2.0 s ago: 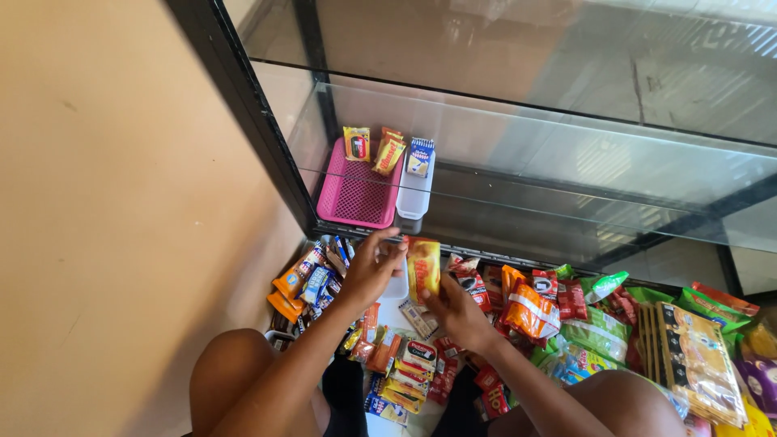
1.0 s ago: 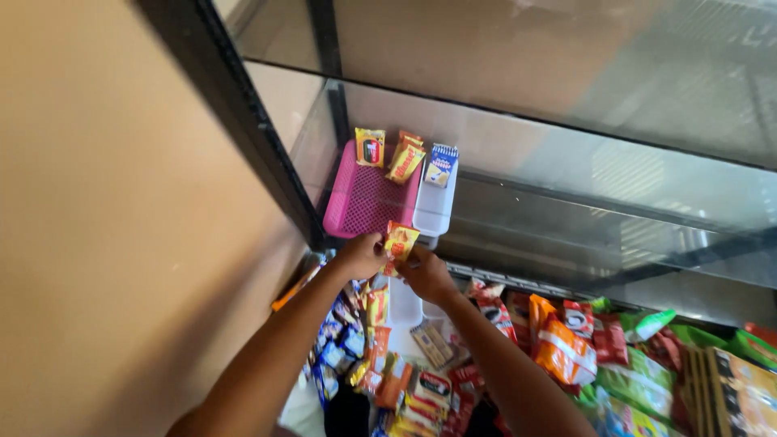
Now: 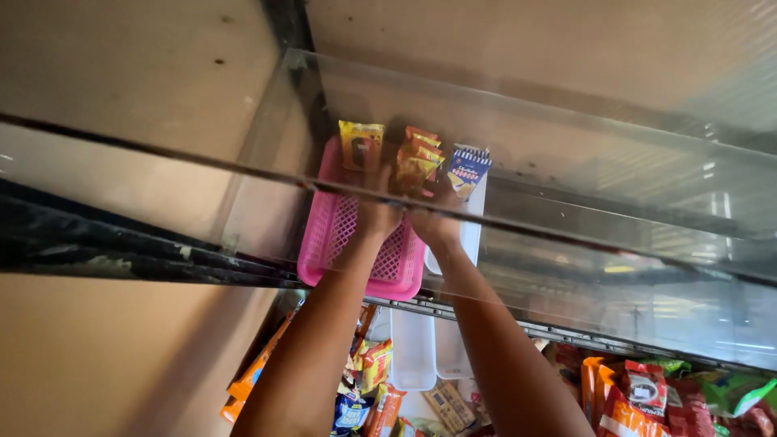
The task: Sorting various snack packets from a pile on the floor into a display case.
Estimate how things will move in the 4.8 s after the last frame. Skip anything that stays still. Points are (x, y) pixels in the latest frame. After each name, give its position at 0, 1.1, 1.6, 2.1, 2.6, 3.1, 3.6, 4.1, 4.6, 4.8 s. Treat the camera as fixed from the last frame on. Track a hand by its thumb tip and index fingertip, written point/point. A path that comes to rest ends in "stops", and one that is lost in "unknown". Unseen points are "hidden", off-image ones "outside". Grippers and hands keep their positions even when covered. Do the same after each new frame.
yellow Hansel biscuit packet: (414, 174) (400, 202) stops
yellow Hansel biscuit packet: (375, 364) (375, 364) (385, 389) (438, 436) outside outside outside outside outside outside
left hand: (402, 191)/(390, 161) (392, 210)/(374, 183) (384, 384)/(379, 366) (420, 404)/(411, 387) outside outside outside outside outside outside
right hand: (406, 192)/(422, 169) (428, 236)/(442, 213) (405, 407)/(406, 394) outside/(453, 422) outside outside outside outside outside outside

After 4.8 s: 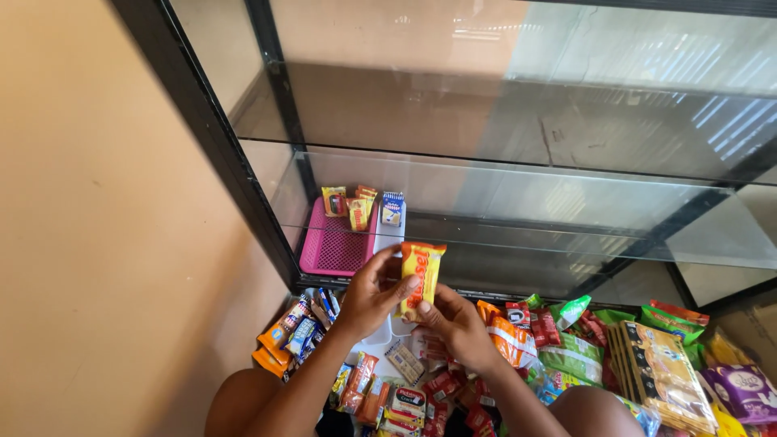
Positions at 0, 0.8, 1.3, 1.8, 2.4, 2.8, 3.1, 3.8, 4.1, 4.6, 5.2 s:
yellow Hansel biscuit packet: (419, 280) (423, 201) (419, 208) (420, 213) (413, 220) (416, 232) (404, 238) (410, 255) (409, 261) (390, 284) (364, 216)
left hand: (415, 279)/(407, 246) (419, 205)/(411, 175) (413, 217)/(410, 186) (398, 220)/(398, 186) (395, 203)/(394, 183) (402, 214)/(396, 190) (404, 212)/(393, 198) (389, 211)/(390, 201) (393, 233)/(397, 212) (390, 275)/(388, 268) (362, 227)/(357, 220)
right hand: (423, 305)/(413, 290) (438, 213)/(443, 182) (434, 213)/(446, 183) (454, 213)/(445, 199) (441, 230)/(435, 218) (438, 253)/(417, 249) (430, 254)/(418, 245) (426, 279)/(423, 256) (428, 284)/(419, 278) (393, 301)/(394, 293) (364, 226)/(367, 227)

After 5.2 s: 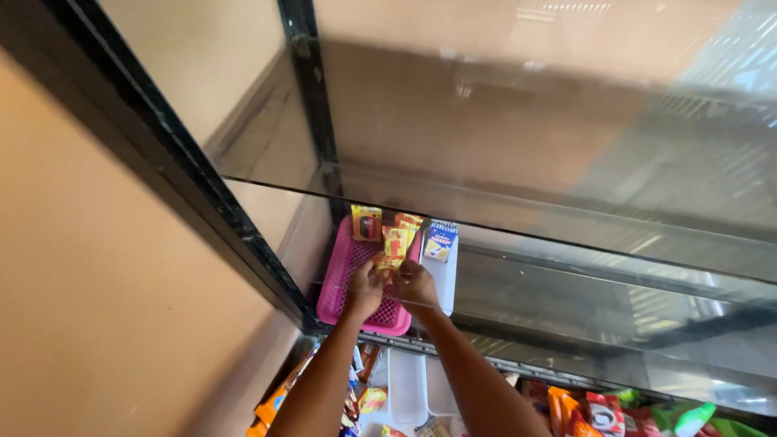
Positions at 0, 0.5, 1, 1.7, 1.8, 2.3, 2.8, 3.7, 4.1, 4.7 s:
yellow Hansel biscuit packet: (393, 252) (386, 233) (389, 231) (391, 235) (393, 234) (393, 236) (390, 255) stops
yellow Hansel biscuit packet: outside outside outside outside outside outside outside outside (440, 404) (479, 356)
left hand: (390, 271)/(385, 258) (390, 249)/(382, 232) (392, 245)/(388, 235) (403, 248)/(394, 228) (412, 252)/(399, 226) (388, 239)/(375, 218) (386, 299)/(377, 288) outside (423, 388)/(415, 381) (457, 329)/(468, 323)
right hand: (393, 272)/(396, 272) (383, 252)/(394, 242) (379, 249)/(398, 245) (390, 238)/(409, 213) (391, 237)/(407, 213) (402, 244)/(413, 218) (421, 291)/(419, 274) outside outside/(461, 402) (517, 408)/(492, 381)

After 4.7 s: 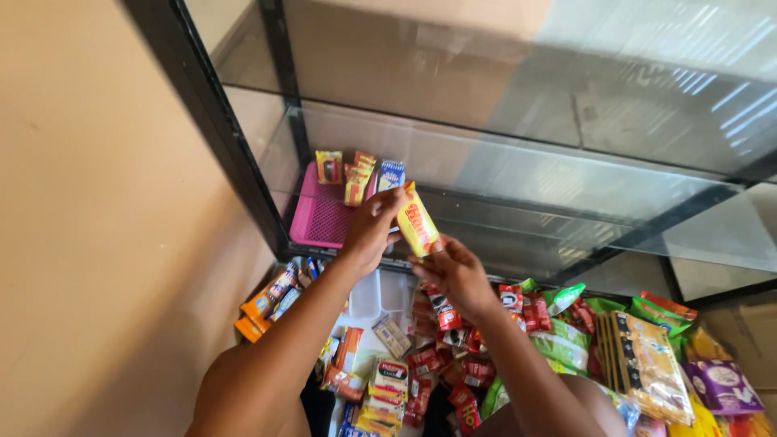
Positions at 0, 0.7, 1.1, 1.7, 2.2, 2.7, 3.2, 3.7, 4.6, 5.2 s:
yellow Hansel biscuit packet: (416, 223) (421, 199) (426, 198) (420, 220) (427, 208) (413, 220) (411, 220) (404, 224) (437, 223) (426, 217)
left hand: (398, 191)/(406, 195) (378, 186)/(388, 188) (389, 201)/(377, 164) (398, 211)/(387, 199) (397, 191)/(410, 183) (417, 208)/(413, 200) (398, 197)/(404, 197) (388, 190)/(391, 196) (406, 212)/(407, 199) (421, 217)/(412, 205)
right hand: (438, 244)/(425, 238) (461, 197)/(456, 199) (455, 211)/(450, 205) (451, 224)/(421, 226) (442, 240)/(407, 242) (415, 257)/(409, 237) (416, 256)/(410, 241) (414, 272)/(412, 248) (423, 269)/(408, 253) (432, 239)/(431, 213)

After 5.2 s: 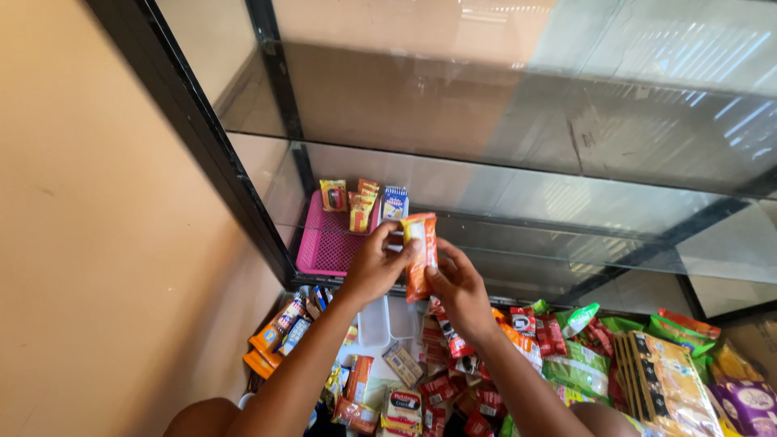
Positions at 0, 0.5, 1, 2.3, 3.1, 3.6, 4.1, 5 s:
yellow Hansel biscuit packet: (420, 256) (421, 259) (405, 248) (402, 256) (413, 258) (394, 272) (375, 272) (361, 228)
left hand: (419, 246)/(411, 233) (407, 240)/(405, 218) (400, 229)/(397, 223) (393, 232)/(392, 205) (393, 242)/(397, 215) (402, 258)/(393, 241) (378, 271)/(369, 259) (359, 216)/(342, 198)
right hand: (431, 269)/(430, 241) (431, 264)/(415, 252) (422, 267)/(413, 258) (419, 280)/(400, 270) (428, 276)/(414, 272) (399, 298)/(395, 281) (373, 279)/(377, 273) (364, 216)/(368, 214)

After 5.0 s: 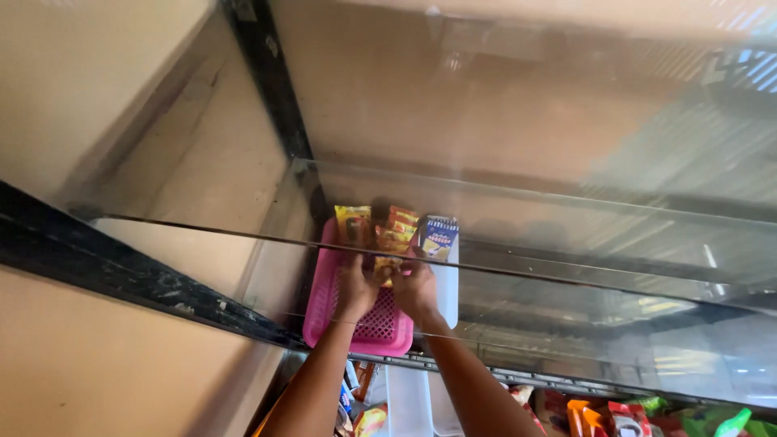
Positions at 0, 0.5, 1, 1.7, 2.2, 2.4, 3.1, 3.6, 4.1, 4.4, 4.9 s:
red Nescafe coffee sachet: (528, 424) (528, 424) (528, 424) (528, 424) (528, 424) (528, 424) (522, 427) outside outside outside (514, 433)
left hand: (388, 268)/(365, 244) (393, 283)/(397, 269) (404, 272)/(404, 249) (386, 248)/(368, 227) (374, 264)/(357, 250) (386, 319)/(380, 314) outside outside outside/(503, 426) outside outside
right hand: (394, 268)/(400, 264) (385, 269)/(403, 250) (391, 256)/(400, 245) (396, 266)/(410, 246) (409, 282)/(430, 255) (436, 336)/(440, 324) outside outside outside outside outside

